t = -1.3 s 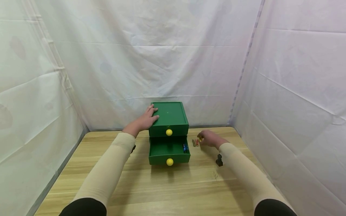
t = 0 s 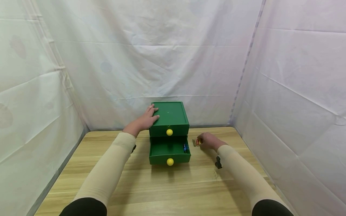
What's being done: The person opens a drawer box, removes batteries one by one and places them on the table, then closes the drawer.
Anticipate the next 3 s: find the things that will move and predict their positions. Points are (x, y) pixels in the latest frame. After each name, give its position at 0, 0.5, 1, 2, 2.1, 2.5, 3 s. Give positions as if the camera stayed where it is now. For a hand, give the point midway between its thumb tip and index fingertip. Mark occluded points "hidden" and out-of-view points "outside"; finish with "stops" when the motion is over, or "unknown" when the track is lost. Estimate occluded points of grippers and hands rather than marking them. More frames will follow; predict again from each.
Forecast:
right hand: (200, 145) (199, 144) (200, 146) (195, 136) (194, 136) (192, 139) (187, 141)

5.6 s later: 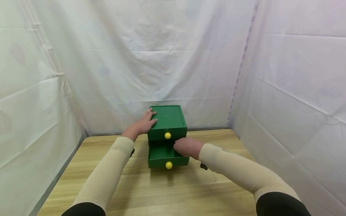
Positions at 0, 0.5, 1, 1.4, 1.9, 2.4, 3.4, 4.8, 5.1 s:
blue battery: hidden hidden hidden hidden hidden hidden (181, 147) (194, 141) (196, 138)
right hand: (181, 152) (181, 153) (181, 152) (182, 152) (180, 153) (177, 157) (179, 150) (192, 144) (194, 140)

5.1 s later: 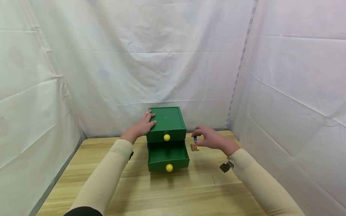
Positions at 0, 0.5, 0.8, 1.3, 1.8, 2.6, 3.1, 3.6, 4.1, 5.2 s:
blue battery: (195, 139) (197, 136) (199, 135) (201, 133) (202, 135) (201, 138) (201, 141) (201, 143) stops
right hand: (193, 142) (196, 138) (197, 137) (199, 135) (200, 136) (200, 139) (200, 142) (200, 144) (200, 145) (200, 147)

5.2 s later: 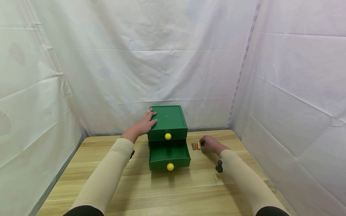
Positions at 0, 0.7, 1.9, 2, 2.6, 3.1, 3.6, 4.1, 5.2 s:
right hand: (201, 147) (201, 147) (198, 140) (196, 141) (184, 154) (174, 173) (173, 174) (171, 173) (170, 166)

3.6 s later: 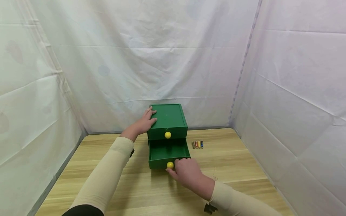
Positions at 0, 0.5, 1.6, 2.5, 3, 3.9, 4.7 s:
green drawer with yellow knob: (169, 156) (169, 155) (168, 152) (167, 146) stops
right hand: (173, 173) (171, 172) (170, 165) (168, 155) (167, 152) (167, 151) (169, 162)

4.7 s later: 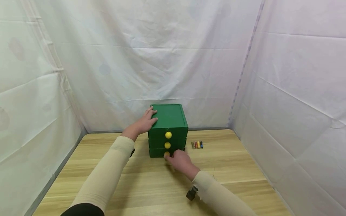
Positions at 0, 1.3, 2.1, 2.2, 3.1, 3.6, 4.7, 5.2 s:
green drawer with yellow knob: (167, 153) (167, 153) (167, 155) (167, 155) (167, 159) (168, 161) (168, 164) (168, 164)
right hand: (169, 162) (165, 158) (165, 161) (165, 162) (166, 170) (166, 173) (166, 178) (166, 179)

